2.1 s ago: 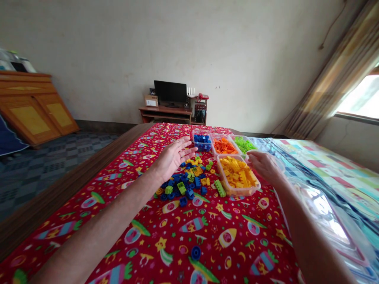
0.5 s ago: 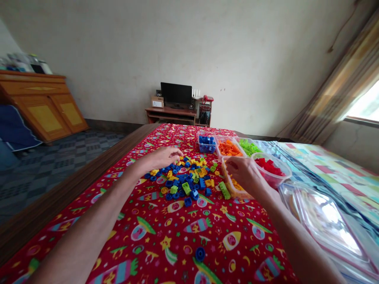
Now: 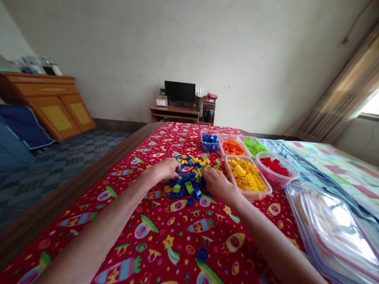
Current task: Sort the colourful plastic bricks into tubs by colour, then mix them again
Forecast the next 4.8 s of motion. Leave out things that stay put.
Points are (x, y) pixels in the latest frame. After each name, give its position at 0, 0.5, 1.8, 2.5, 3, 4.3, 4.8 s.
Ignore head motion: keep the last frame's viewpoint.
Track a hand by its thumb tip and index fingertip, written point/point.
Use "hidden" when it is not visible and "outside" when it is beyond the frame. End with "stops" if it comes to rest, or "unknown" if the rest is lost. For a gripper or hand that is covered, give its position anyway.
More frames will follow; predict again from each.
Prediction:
left hand: (177, 176)/(177, 174) (179, 176)/(184, 177) (178, 177)/(175, 179) (180, 160)/(184, 157) (184, 165)/(187, 162) (180, 144)/(183, 147) (179, 144)/(184, 142)
right hand: (209, 181)/(203, 179) (208, 174)/(199, 170) (204, 157)/(201, 156) (196, 157)/(194, 155) (193, 159)/(192, 159) (184, 148)/(184, 152) unknown

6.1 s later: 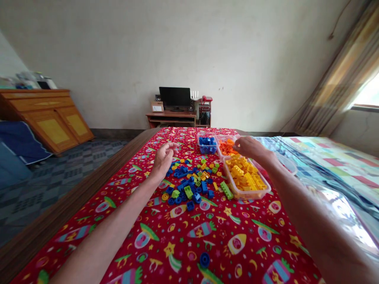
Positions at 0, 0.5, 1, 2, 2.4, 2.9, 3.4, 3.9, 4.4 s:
bunch of yellow bricks: hidden hidden hidden hidden (197, 161) (201, 158) (205, 154) (209, 150) (211, 155)
few small yellow bricks: hidden hidden hidden (187, 171) (175, 163) (176, 163) (181, 160) (185, 163) (199, 177)
left hand: (173, 151)/(178, 147) (177, 158)/(184, 159) (175, 169)/(179, 168) (187, 175)/(187, 175) (181, 158)/(179, 161) (184, 155)/(180, 159) (184, 163)/(181, 161) (193, 156)/(190, 161) (205, 183)/(200, 182)
right hand: (235, 147)/(236, 150) (211, 158)/(208, 162) (202, 167)/(198, 165) (194, 173)/(194, 174) (193, 163)/(194, 168) (202, 157)/(202, 162) (205, 173)/(203, 172) (208, 140)/(209, 147) (203, 144)/(206, 150)

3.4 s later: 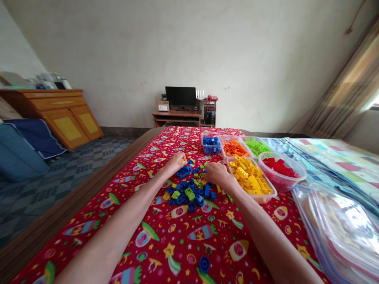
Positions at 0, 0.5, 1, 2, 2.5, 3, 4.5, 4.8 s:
bunch of yellow bricks: (207, 155) (212, 151) (214, 156) (204, 162) (199, 164) hidden hidden hidden
few small yellow bricks: (184, 160) (187, 164) (202, 177) (183, 164) hidden hidden hidden hidden
left hand: (187, 163)/(184, 161) (196, 156)/(192, 162) (207, 184)/(202, 183) (190, 164)/(186, 171) (188, 152)/(193, 154) (201, 158)/(204, 151) (191, 152)/(194, 144) (190, 152)/(195, 145)
right hand: (207, 174)/(206, 173) (211, 140)/(212, 148) (206, 145)/(208, 150) (194, 180)/(198, 179) (198, 158)/(197, 162) unknown

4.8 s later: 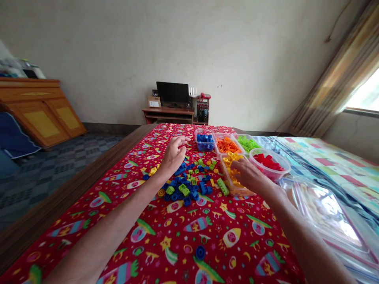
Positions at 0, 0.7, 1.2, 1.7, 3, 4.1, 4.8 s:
left hand: (185, 148)/(190, 141) (190, 154)/(197, 155) (183, 150)/(192, 151) (184, 152)/(192, 155) (183, 155)/(189, 158) (159, 184)/(169, 178) (166, 183)/(170, 184)
right hand: (239, 174)/(233, 174) (222, 165)/(219, 169) (205, 174)/(200, 172) (201, 163)/(201, 165) (210, 163)/(209, 166) (211, 169)/(205, 171) (213, 164)/(210, 167)

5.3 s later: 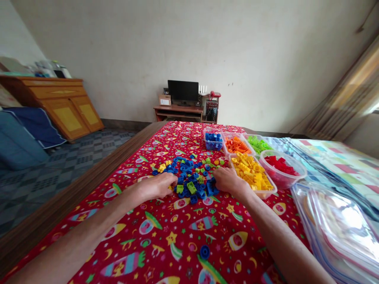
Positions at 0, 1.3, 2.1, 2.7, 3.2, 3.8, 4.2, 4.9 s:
left hand: (168, 190)/(172, 190) (170, 158)/(175, 155) (170, 163)/(174, 162) (172, 167)/(175, 161) (202, 188)/(210, 179) (221, 177)/(223, 178) (203, 156)/(202, 157) (211, 162)/(210, 163)
right hand: (218, 180)/(214, 181) (223, 148)/(225, 154) (234, 150)/(231, 153) (244, 186)/(243, 191) (259, 221)/(245, 212) (221, 202)/(214, 196) (208, 178)/(203, 177) (213, 163)/(209, 163)

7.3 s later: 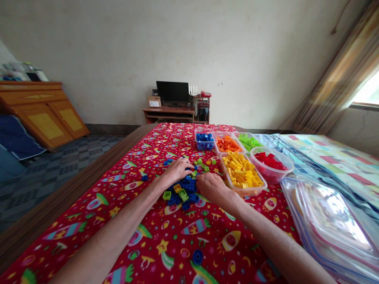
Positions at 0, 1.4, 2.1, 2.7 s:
left hand: (191, 172)/(193, 170) (193, 151)/(194, 157) (202, 166)/(204, 166) (197, 162)/(194, 160)
right hand: (201, 183)/(200, 185) (198, 167)/(198, 165) (201, 164)/(199, 170) (200, 165)/(194, 171)

